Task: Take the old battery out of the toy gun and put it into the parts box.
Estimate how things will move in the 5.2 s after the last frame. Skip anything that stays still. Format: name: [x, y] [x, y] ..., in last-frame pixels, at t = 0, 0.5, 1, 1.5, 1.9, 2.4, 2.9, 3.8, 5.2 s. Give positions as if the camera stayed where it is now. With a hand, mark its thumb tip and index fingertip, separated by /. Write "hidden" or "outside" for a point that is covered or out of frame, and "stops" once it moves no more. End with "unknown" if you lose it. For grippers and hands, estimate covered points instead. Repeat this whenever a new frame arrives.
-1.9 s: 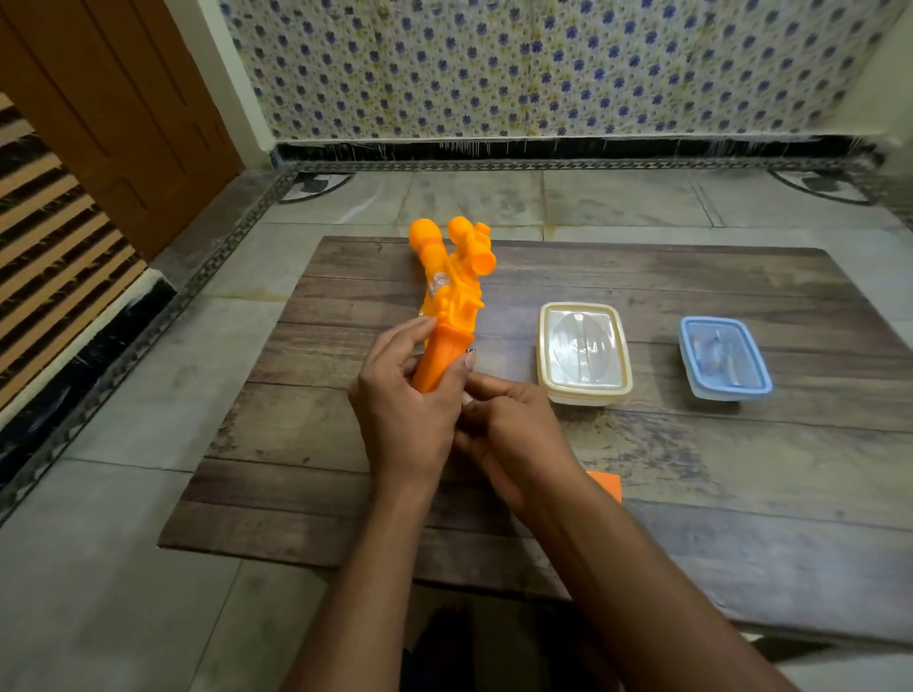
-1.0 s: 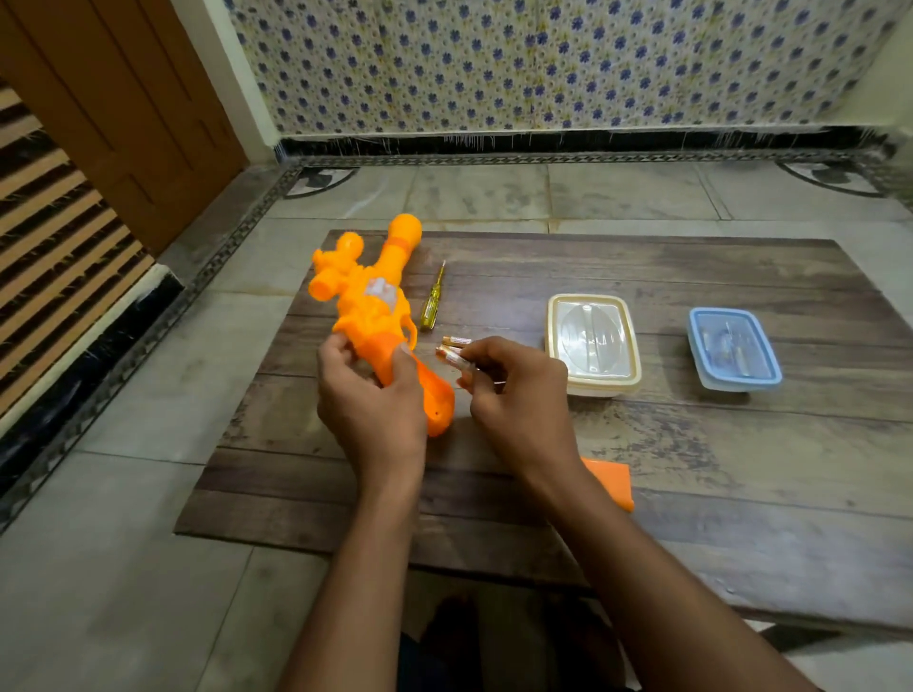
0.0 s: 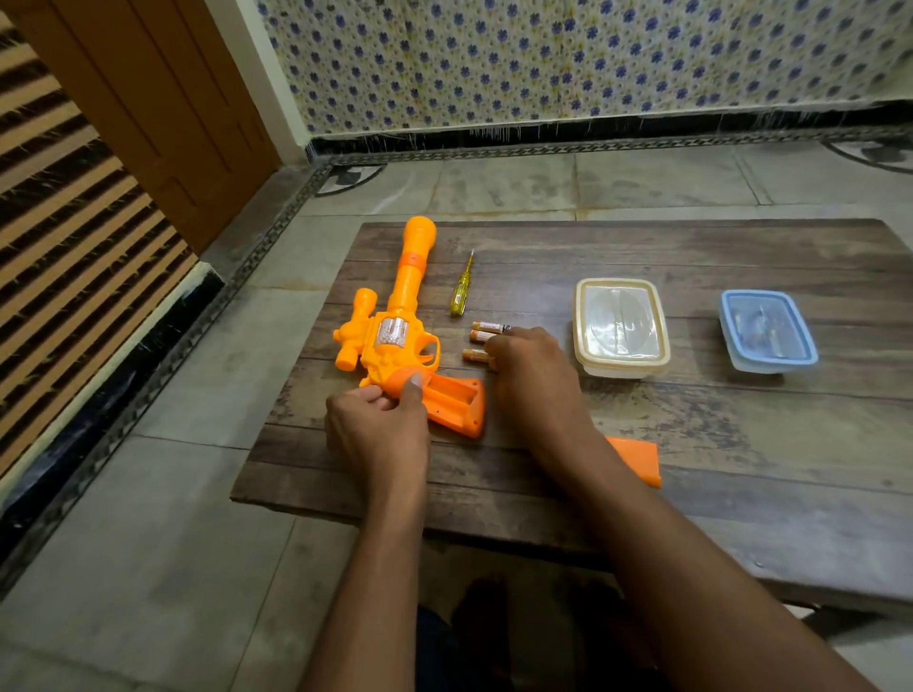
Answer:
larger white plastic box: [621, 334] [621, 334] [625, 318] [585, 328] [584, 322] [585, 320] [542, 312] [581, 330] [661, 333]
beige-rimmed clear lid: [621, 322] [621, 322] [627, 301] [596, 307] [582, 292] [582, 289] [539, 289] [615, 283] [709, 259]
left hand: [414, 371]/[385, 388] [502, 323]/[499, 321] [539, 322]/[542, 321] [527, 305]/[565, 307] [528, 293]/[544, 302] [525, 294]/[533, 290] [482, 291]/[531, 296] [517, 296]/[569, 314] [574, 345]/[599, 373]
right hand: [502, 357]/[489, 351] [579, 338]/[594, 315] [587, 318]/[620, 292] [583, 329]/[593, 304] [603, 318]/[592, 307] [625, 302]/[603, 305] [601, 358]/[574, 312] [672, 319]/[653, 289] [739, 286]/[724, 291]

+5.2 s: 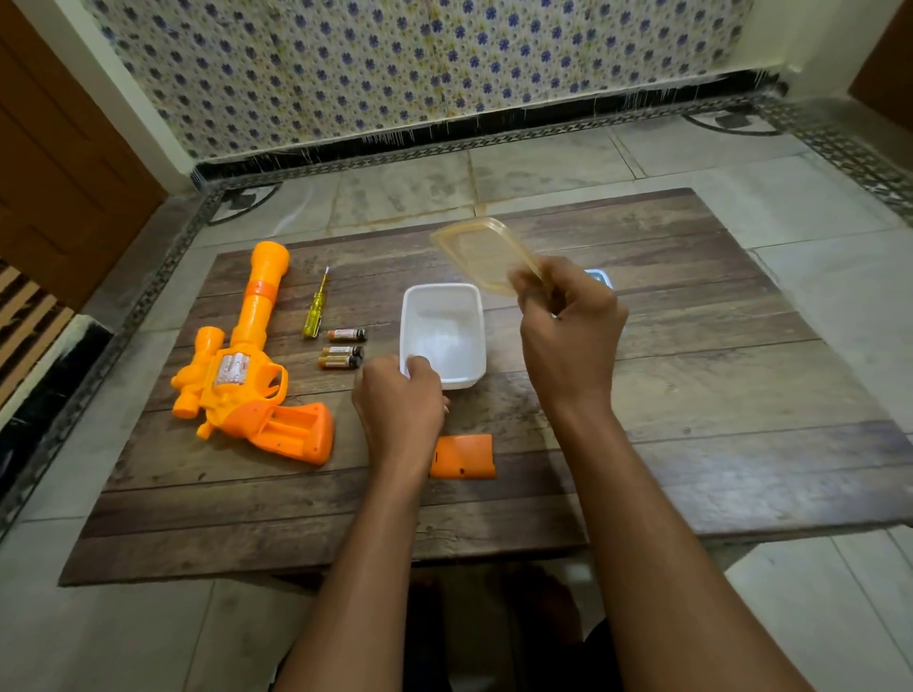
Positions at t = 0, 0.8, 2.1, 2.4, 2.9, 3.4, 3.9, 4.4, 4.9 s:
old AA batteries: [342, 351] [342, 351] hidden [351, 350] [386, 348] [410, 334] [436, 319] [464, 303] [463, 329]
beige-rimmed clear lid: [489, 255] [429, 245] [469, 257] stops
left hand: [407, 352]/[433, 376] [398, 347]/[418, 366] [349, 352]/[359, 328] [318, 357]/[358, 307] [386, 353]/[379, 330] [398, 339]/[397, 318] [390, 336]/[393, 328] [455, 307]/[448, 305] [458, 320]/[444, 315]
right hand: [529, 275]/[518, 281] [481, 250]/[464, 260] [459, 328]/[473, 288] [453, 338]/[469, 297] [463, 329]/[475, 294] [472, 328]/[479, 289] [481, 329]/[484, 291] [481, 327]/[487, 293] [483, 324]/[484, 302]

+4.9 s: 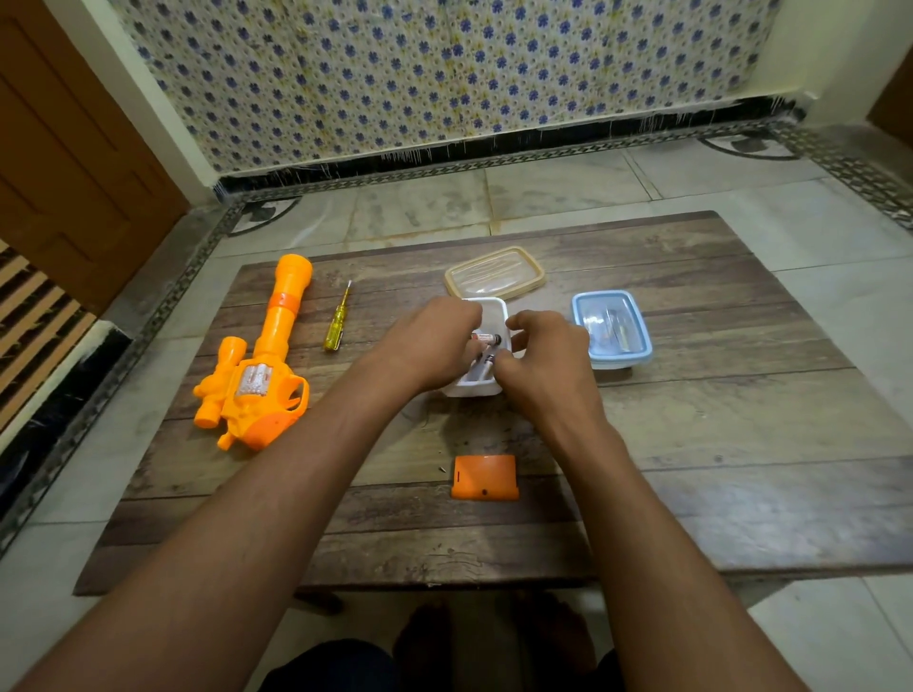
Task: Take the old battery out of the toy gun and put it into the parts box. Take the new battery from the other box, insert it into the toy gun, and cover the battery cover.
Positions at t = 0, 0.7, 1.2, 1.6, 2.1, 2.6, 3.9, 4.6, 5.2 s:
old AA batteries: [486, 347] [482, 359] [482, 359] [482, 359] [470, 353] [457, 347] [452, 365] hidden hidden
larger white plastic box: [479, 354] [470, 342] [476, 335] [481, 356] [469, 347] [440, 337] [438, 341] [479, 307] [483, 303]
beige-rimmed clear lid: [494, 274] [498, 273] [485, 232] [466, 324] [469, 336] [442, 331] [441, 335] [480, 297] [483, 294]
left hand: [481, 337]/[466, 332] [492, 279]/[468, 253] [501, 261]/[457, 247] [494, 344]/[433, 325] [447, 338]/[440, 333] [401, 284]/[434, 335] [402, 279]/[424, 314] [489, 335]/[470, 296] [493, 333]/[470, 301]
right hand: [508, 342]/[509, 320] [515, 349]/[515, 325] [512, 341]/[514, 319] [528, 350]/[509, 339] [493, 335]/[498, 348] [482, 334]/[482, 344] [474, 332]/[484, 300] [535, 311]/[535, 311] [561, 315]/[567, 293]

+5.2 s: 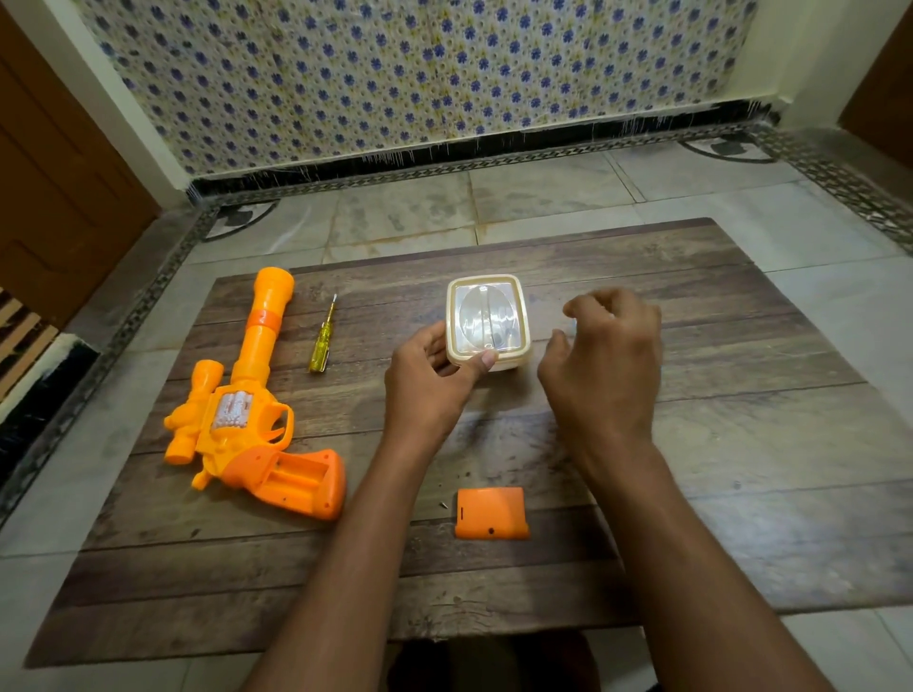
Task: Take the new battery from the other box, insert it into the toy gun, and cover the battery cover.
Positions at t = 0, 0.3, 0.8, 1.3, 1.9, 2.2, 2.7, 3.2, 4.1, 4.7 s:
smaller white plastic box: [612, 342] [609, 336] [499, 313] [430, 335] [422, 342] [409, 344] [412, 354] [395, 369] [403, 370] [430, 350]
blue plastic lid: [612, 330] [609, 323] [513, 302] [433, 314] [418, 311] [411, 316] [415, 329] [387, 346] [430, 321] [578, 291]
new AA batteries: hidden hidden hidden hidden hidden hidden hidden hidden [401, 364] [428, 350]
left hand: [493, 354]/[466, 319] [491, 352]/[466, 325] [464, 326]/[475, 319] [409, 310]/[437, 309] [396, 305]/[404, 323] [379, 305]/[397, 324] [368, 312]/[397, 335] [361, 336]/[410, 346] [376, 325]/[417, 344] [406, 319]/[453, 342]
right hand: [566, 334]/[572, 310] [591, 360]/[612, 336] [505, 319]/[517, 287] [462, 344]/[455, 311] [465, 333]/[444, 339] [446, 348]/[432, 331] [469, 358]/[447, 328] [450, 377]/[418, 346] [494, 328]/[474, 308] [634, 304]/[614, 294]

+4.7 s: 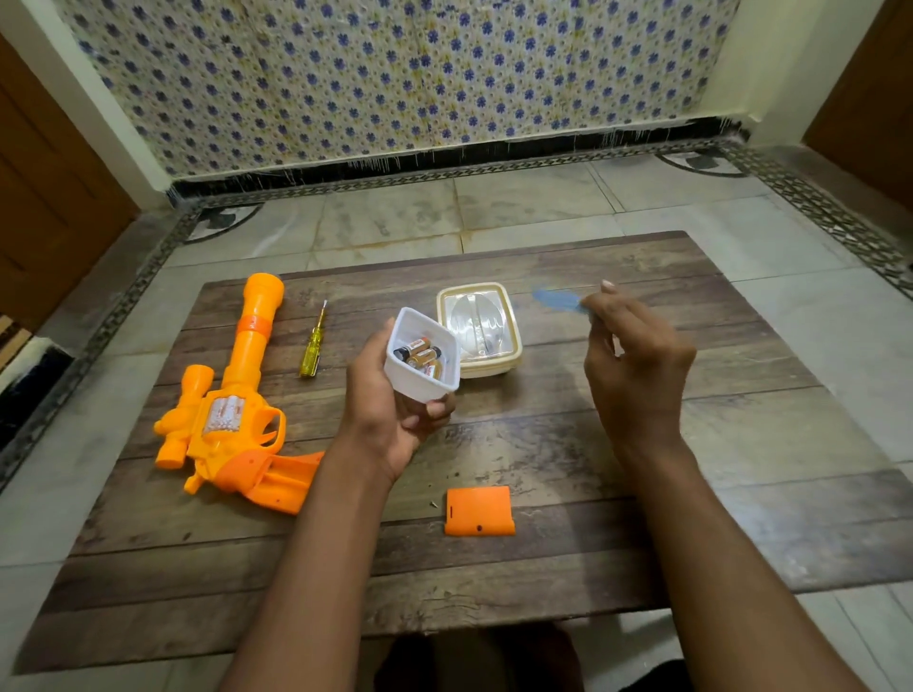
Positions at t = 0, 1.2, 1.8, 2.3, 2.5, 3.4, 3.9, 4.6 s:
smaller white plastic box: [422, 355] [619, 339] [587, 400] [596, 385] [594, 395] [596, 413] stops
blue plastic lid: [562, 300] [551, 323] stops
new AA batteries: [419, 355] hidden [652, 374] [649, 369] [650, 368] [646, 373] [640, 367] [484, 422]
left hand: [399, 325]/[444, 348] [632, 307]/[603, 285] [583, 357]/[580, 379] [584, 371]/[602, 322] [597, 387]/[598, 342] [564, 375]/[559, 339] [555, 361]/[544, 359] [353, 416]/[355, 414]
right hand: [613, 312]/[595, 303] [605, 335]/[572, 324] [647, 363]/[631, 337] [635, 358]/[629, 330] [636, 357]/[631, 328] [635, 359]/[619, 335] [626, 358]/[625, 337] [469, 399]/[468, 394]

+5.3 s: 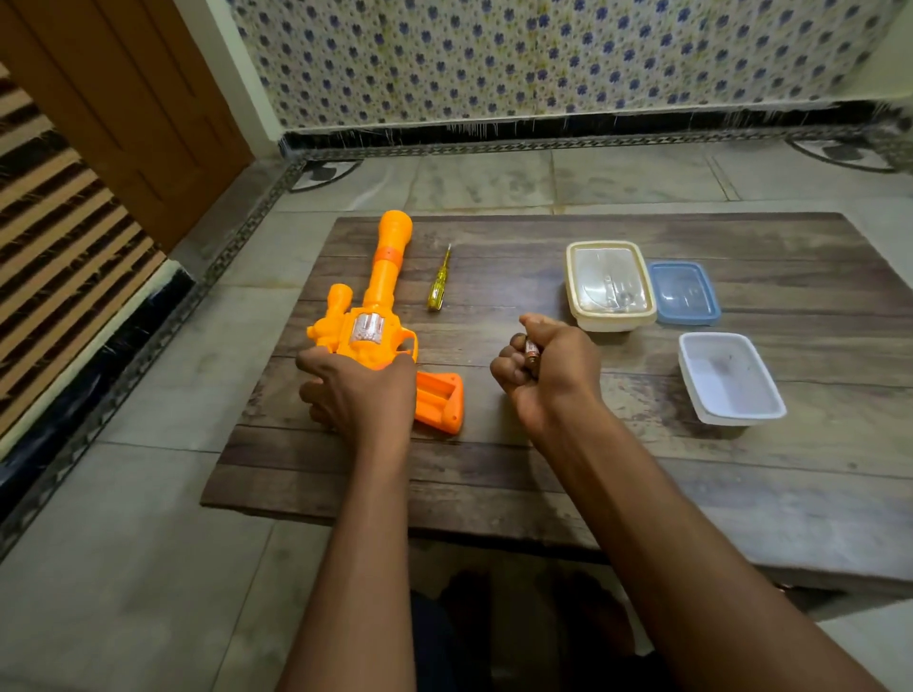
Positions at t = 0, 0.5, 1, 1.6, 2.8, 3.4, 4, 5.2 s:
orange toy gun: [371, 328] [385, 325] [399, 319] [405, 309] stops
new AA batteries: [531, 352] [520, 358] [511, 338] [535, 326] [550, 327] [568, 337] [584, 346] [531, 337]
single AA battery: hidden hidden [494, 346] [501, 354] [485, 345] [468, 354] [459, 359] [461, 359]
left hand: [407, 354]/[336, 356] [424, 345]/[342, 354] [448, 329]/[384, 347] [440, 321]/[409, 333] [439, 326]/[417, 331] [432, 330]/[405, 339] [435, 332]/[408, 334] [435, 326]/[410, 341]
right hand: [521, 336]/[526, 324] [510, 326]/[516, 325] [498, 309]/[498, 322] [495, 323]/[505, 326] [485, 326]/[512, 324] [532, 278]/[521, 317] [570, 318]/[542, 312] [493, 335]/[504, 334]

